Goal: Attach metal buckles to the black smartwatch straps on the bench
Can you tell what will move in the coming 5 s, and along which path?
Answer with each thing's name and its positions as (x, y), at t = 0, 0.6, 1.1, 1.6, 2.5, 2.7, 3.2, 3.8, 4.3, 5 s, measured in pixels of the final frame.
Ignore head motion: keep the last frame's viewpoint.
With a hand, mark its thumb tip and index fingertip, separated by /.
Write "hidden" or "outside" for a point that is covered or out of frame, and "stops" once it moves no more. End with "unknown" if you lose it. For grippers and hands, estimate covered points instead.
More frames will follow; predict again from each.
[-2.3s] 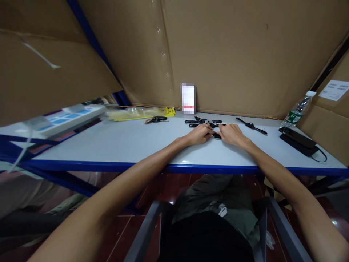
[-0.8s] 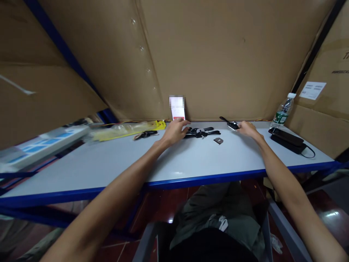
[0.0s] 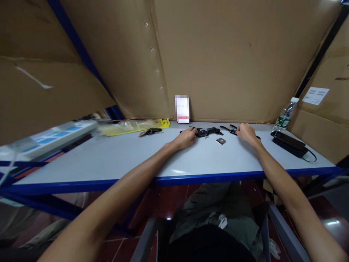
black smartwatch: (201, 134) (201, 131) (215, 146) stops
square grey metal plate: (221, 141) (220, 142) (218, 138) (215, 146) (216, 146) (216, 146) hidden hidden hidden hidden
small black cover piece: hidden (219, 133) (219, 133) (219, 133) (220, 136) (217, 143) (216, 145) (216, 145) (216, 145) hidden
left hand: (194, 137)/(198, 134) (191, 135)/(195, 132) (205, 149)/(208, 147) (206, 148)/(208, 147) (195, 135)/(197, 137) (195, 136)/(198, 136) (201, 137)/(206, 136) (201, 138)/(207, 137) (199, 137)/(199, 138) (207, 129)/(206, 133)
right hand: (238, 133)/(237, 133) (220, 144)/(223, 142) (219, 138)/(221, 136) (215, 144)/(216, 146) (221, 135)/(221, 136) (218, 140)/(219, 141) (215, 135)/(217, 137) (217, 133)/(218, 136) (216, 132)/(217, 135) (205, 133)/(204, 134)

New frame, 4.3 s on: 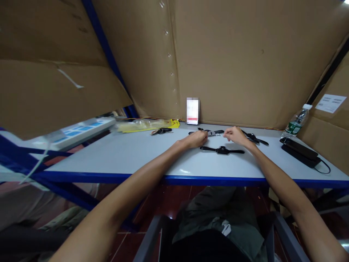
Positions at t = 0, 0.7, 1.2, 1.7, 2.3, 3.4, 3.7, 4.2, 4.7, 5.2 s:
left hand: (207, 139)/(207, 140) (215, 132)/(214, 136) (217, 151)/(212, 149) (217, 151)/(210, 152) (218, 148)/(209, 149) stops
right hand: (223, 136)/(224, 138) (214, 136)/(212, 137) (222, 145)/(225, 146) (220, 147)/(222, 147) (220, 143)/(223, 144) (220, 139)/(221, 142) (220, 142)/(219, 144) (221, 140)/(222, 146) stops

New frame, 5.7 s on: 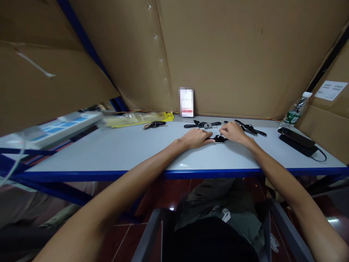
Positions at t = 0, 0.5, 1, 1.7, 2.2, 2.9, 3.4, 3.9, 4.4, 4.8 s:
left hand: (214, 141)/(207, 141) (214, 141)/(211, 140) (214, 141)/(214, 135) (214, 141)/(215, 137) stops
right hand: (222, 131)/(223, 137) (222, 131)/(222, 136) (219, 132)/(219, 137) (220, 132)/(222, 138) (221, 133)/(223, 139) (223, 133)/(225, 139) (223, 136)/(218, 136) (221, 137)/(217, 135) stops

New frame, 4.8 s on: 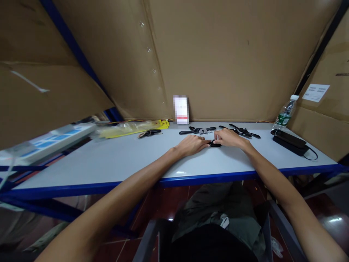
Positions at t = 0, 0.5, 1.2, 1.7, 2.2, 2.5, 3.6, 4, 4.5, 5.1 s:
black smartwatch: (215, 144) (226, 141) (233, 135) (236, 135) (239, 135) stops
black smartwatch: (197, 130) (199, 131) (196, 134) (202, 143) (203, 144) (204, 145) (215, 142) stops
square grey metal plate: (203, 131) (203, 131) (203, 131) (203, 131) (198, 139) (194, 140) (188, 144) (192, 137) (213, 140) (214, 141)
left hand: (208, 145)/(209, 144) (193, 135)/(196, 130) (188, 141)/(195, 135) (188, 135)/(195, 130) (196, 140)/(201, 138) (198, 141)/(196, 138) (192, 145)/(190, 140) (197, 131)/(193, 134) (204, 143)/(206, 139) (201, 143)/(206, 142)
right hand: (214, 142)/(215, 140) (227, 139)/(228, 139) (238, 134)/(236, 134) (219, 137)/(216, 135) (214, 140)/(206, 136) (210, 143)/(204, 144) (215, 142)/(214, 142) (209, 137)/(208, 137) (215, 136)/(216, 137) (217, 140)/(217, 141)

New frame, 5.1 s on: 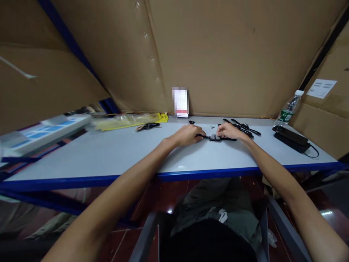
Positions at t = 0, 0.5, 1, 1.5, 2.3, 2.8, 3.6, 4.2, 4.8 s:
small black cover piece: (192, 122) (192, 122) (190, 125) (188, 127) (214, 135) (216, 136) hidden hidden hidden
left hand: (201, 138)/(206, 137) (201, 134)/(203, 133) (186, 130)/(195, 123) (185, 130)/(189, 128) (213, 134)/(213, 137) (211, 142)/(210, 134) (212, 140)/(211, 135) stops

